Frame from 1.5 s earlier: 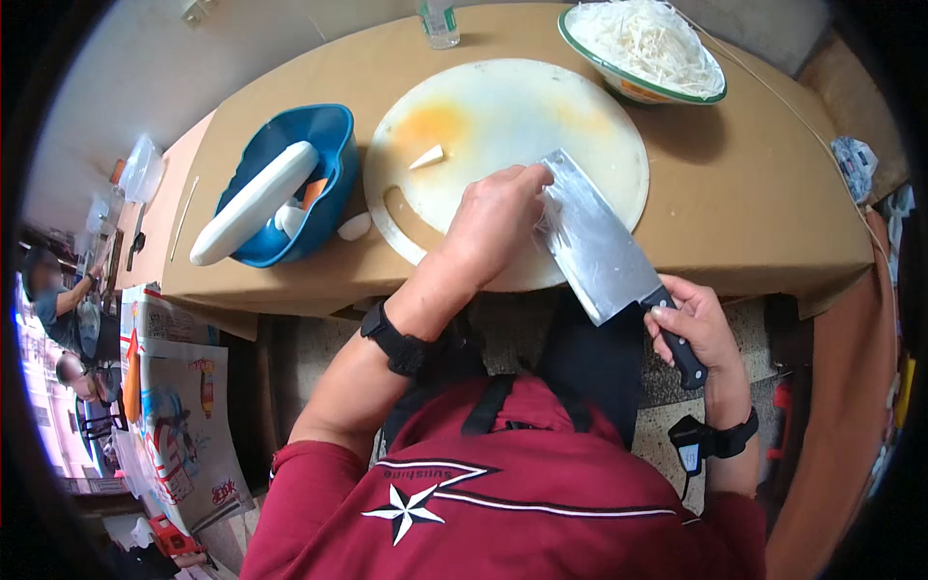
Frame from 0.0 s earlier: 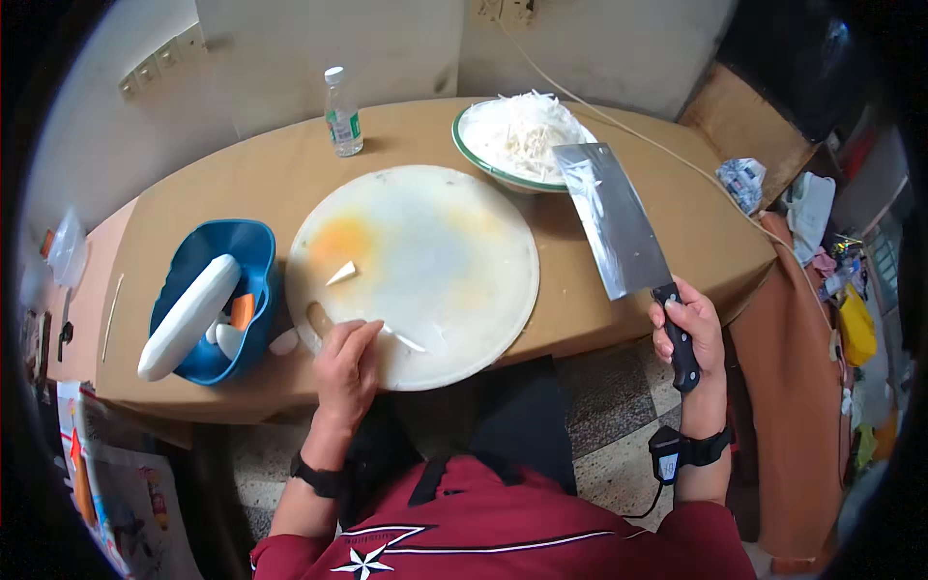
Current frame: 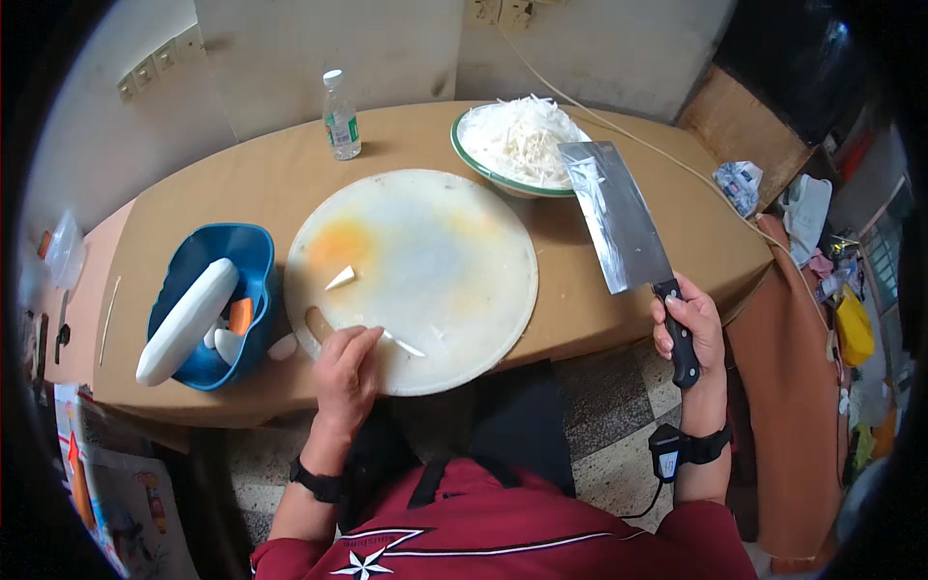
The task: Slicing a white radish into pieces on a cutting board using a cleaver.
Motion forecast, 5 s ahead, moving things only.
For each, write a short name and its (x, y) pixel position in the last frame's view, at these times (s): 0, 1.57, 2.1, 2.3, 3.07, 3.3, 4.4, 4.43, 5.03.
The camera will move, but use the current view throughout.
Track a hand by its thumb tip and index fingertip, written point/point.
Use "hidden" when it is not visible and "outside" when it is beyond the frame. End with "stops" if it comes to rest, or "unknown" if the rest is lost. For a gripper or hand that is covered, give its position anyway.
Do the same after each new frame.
steel cleaver with black handle: (622, 232) (568, 192) (572, 220) (584, 167) (578, 201) (593, 212) (528, 290) (527, 290) (546, 271)
left hand: (371, 346)/(378, 333) (370, 354)/(380, 337) (368, 350)/(378, 334) (367, 355)/(378, 337) (366, 352)/(377, 336) (367, 348)/(381, 333) (440, 341)/(422, 285) (451, 346)/(431, 286) (468, 351)/(439, 293)
right hand: (671, 298)/(653, 271) (592, 278)/(587, 241) (604, 318)/(600, 280) (599, 263)/(609, 222) (605, 271)/(598, 246) (624, 290)/(614, 258) (589, 370)/(578, 326) (586, 372)/(575, 328) (602, 366)/(597, 321)

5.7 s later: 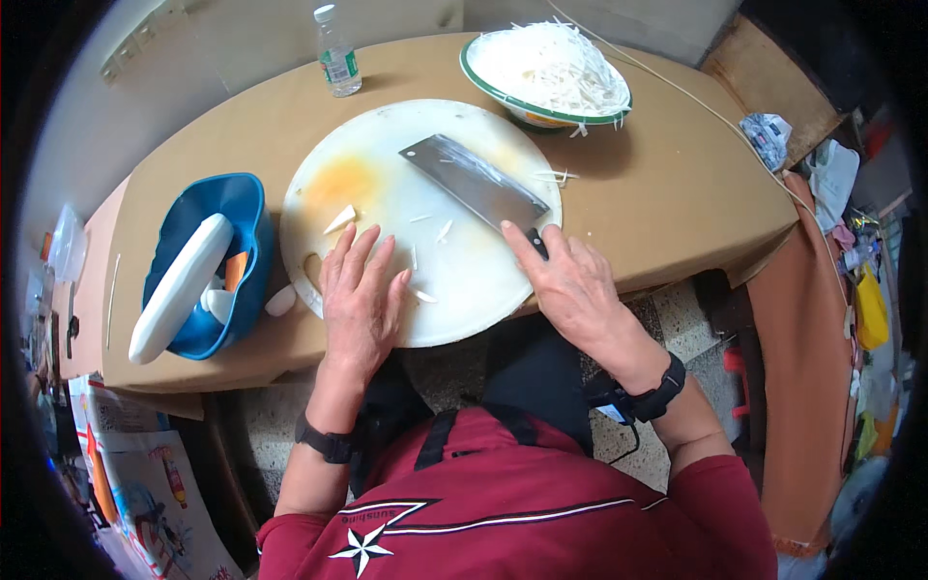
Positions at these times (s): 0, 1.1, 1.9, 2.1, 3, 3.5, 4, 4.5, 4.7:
small bunch of radish shreds: (557, 175) (574, 164) (704, 226) (758, 301) hidden hidden hidden hidden hidden
thin radish shred: hidden hidden hidden hidden (536, 127) (536, 127) (536, 127) (538, 145) (538, 153)
left hand: (399, 278)/(391, 243) (389, 292)/(388, 263) (404, 289)/(403, 264) (408, 290)/(408, 265) (407, 296)/(406, 271) (397, 296)/(399, 269) (400, 294)/(399, 269) (410, 292)/(404, 268) (408, 289)/(404, 263)
right hand: (542, 264)/(512, 224) (576, 166)/(572, 165) (710, 225)/(703, 220) (764, 295)/(761, 290) (602, 83)/(600, 63) (621, 88)/(616, 74) (566, 153)/(558, 152) (602, 82)/(592, 55) (608, 111)/(607, 65)

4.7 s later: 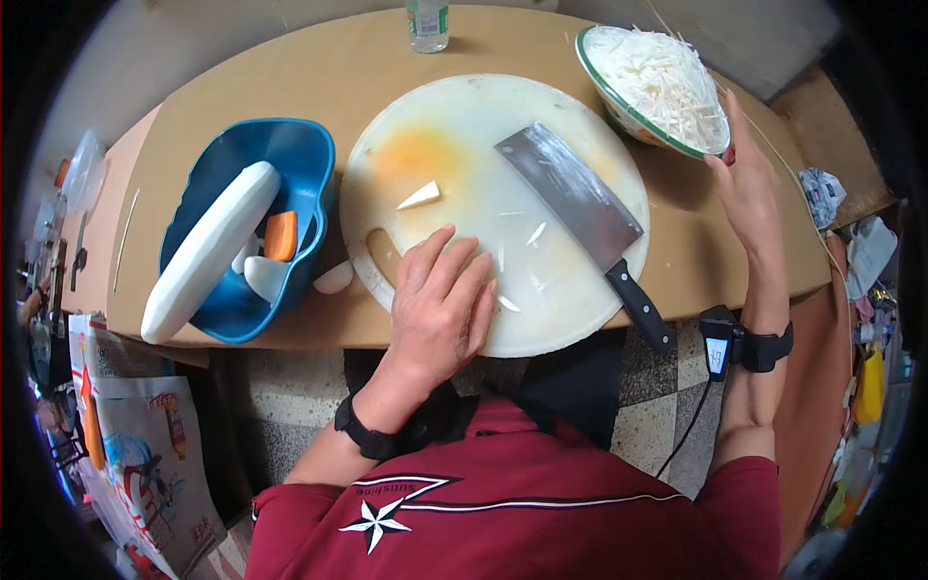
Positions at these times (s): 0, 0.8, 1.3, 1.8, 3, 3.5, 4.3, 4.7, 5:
steel cleaver with black handle: (577, 206) (577, 206) (577, 206) (579, 206) (574, 267) (547, 289) (551, 288) (545, 294) (545, 294)
thin radish shred: (642, 173) (639, 207) (604, 195) hidden hidden hidden hidden hidden hidden
left hand: (483, 286)/(485, 259) (480, 285)/(481, 260) (479, 291)/(484, 264) (489, 282)/(489, 260) (490, 309)/(497, 285) (502, 310)/(509, 288) stops
right hand: (712, 148)/(720, 102) (639, 213)/(642, 206) (602, 205)/(606, 191) (617, 311)/(626, 259) (645, 388)/(639, 322) (628, 399)/(619, 338) (630, 417)/(627, 352) (628, 423)/(623, 357) (627, 427)/(624, 362)

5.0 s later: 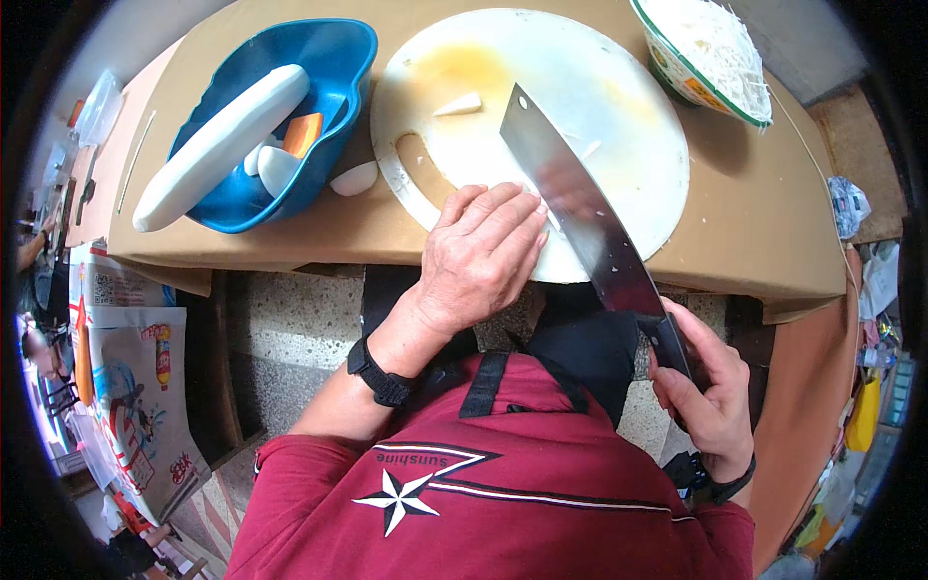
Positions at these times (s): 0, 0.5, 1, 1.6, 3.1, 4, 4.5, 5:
steel cleaver with black handle: (586, 213) (586, 218) (581, 219) (598, 188) (585, 218) (611, 196) (589, 215) (589, 214)
right hand: (657, 377)/(659, 304) (654, 383)/(659, 307) (651, 384)/(655, 310) (658, 328)/(655, 264) (655, 374)/(654, 300) (678, 354)/(675, 280) (658, 369)/(656, 298) (661, 365)/(657, 294)

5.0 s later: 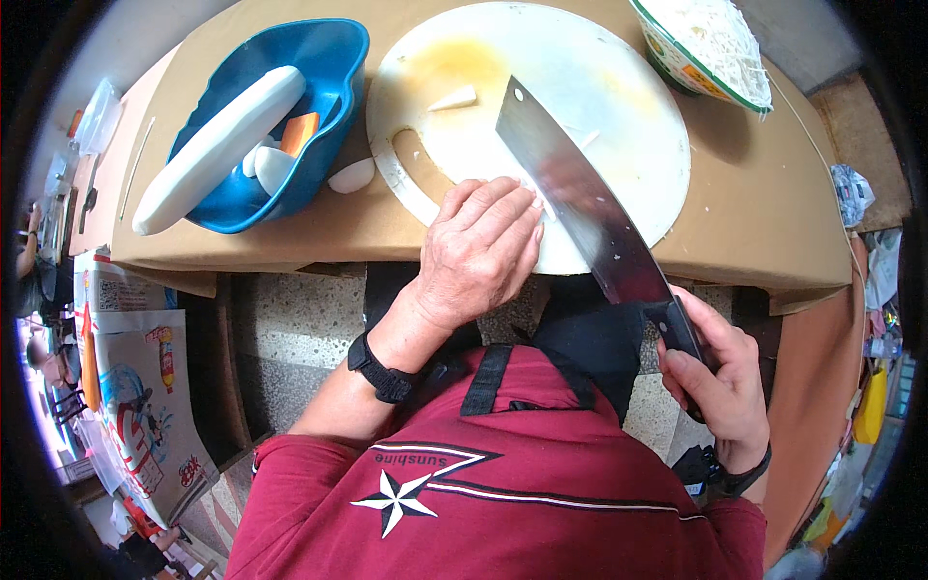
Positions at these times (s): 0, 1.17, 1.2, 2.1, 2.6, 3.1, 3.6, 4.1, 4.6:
steel cleaver with black handle: (589, 204) (580, 196) (580, 197) (579, 197) (579, 195) (565, 140) (625, 155) (586, 181) (616, 169)
left hand: (530, 228)/(540, 207) (529, 228)/(541, 204) (529, 228)/(541, 204) (528, 227)/(540, 204) (529, 230)/(541, 206) (531, 229)/(539, 207) (508, 192)/(524, 155) (454, 123)/(452, 99) (430, 100)/(436, 98)
right hand: (666, 357)/(660, 284) (656, 354)/(653, 286) (655, 353)/(653, 286) (655, 355)/(649, 286) (655, 348)/(645, 283) (639, 258)/(624, 202) (689, 308)/(685, 240) (664, 309)/(652, 246) (679, 305)/(669, 241)

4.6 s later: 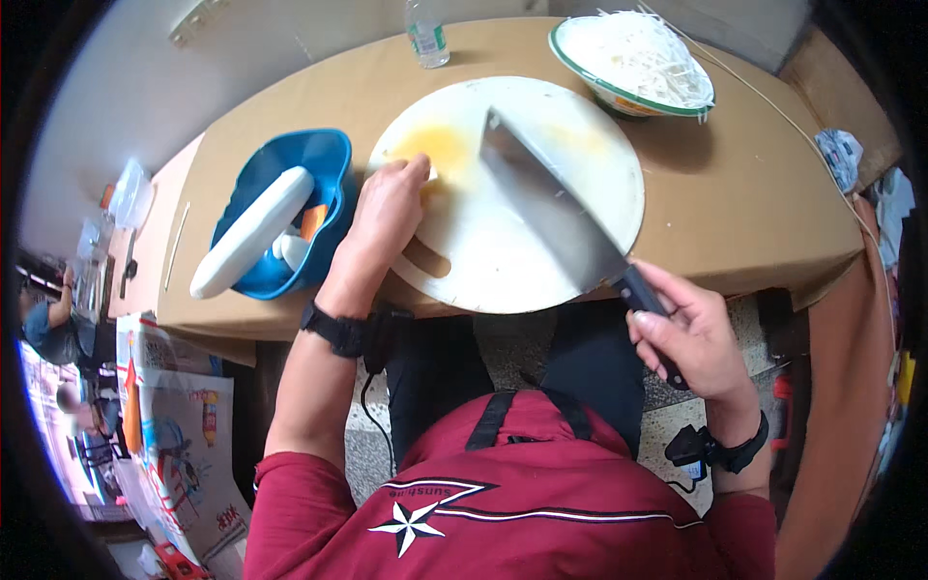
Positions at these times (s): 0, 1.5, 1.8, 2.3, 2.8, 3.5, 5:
steel cleaver with black handle: (558, 212) (551, 256) (547, 260) (565, 277) (578, 284) (634, 209) (620, 230)
left hand: (413, 182)/(418, 179) outside (572, 371)/(591, 282) (554, 245)/(551, 172) (559, 259)/(559, 191) (533, 198)/(544, 159) (542, 208)/(554, 182)
right hand: (637, 318)/(624, 263) (631, 352)/(611, 310) (634, 358)/(614, 319) (655, 362)/(630, 326) (661, 368)/(640, 332) (693, 289)/(674, 260) (684, 302)/(662, 282)

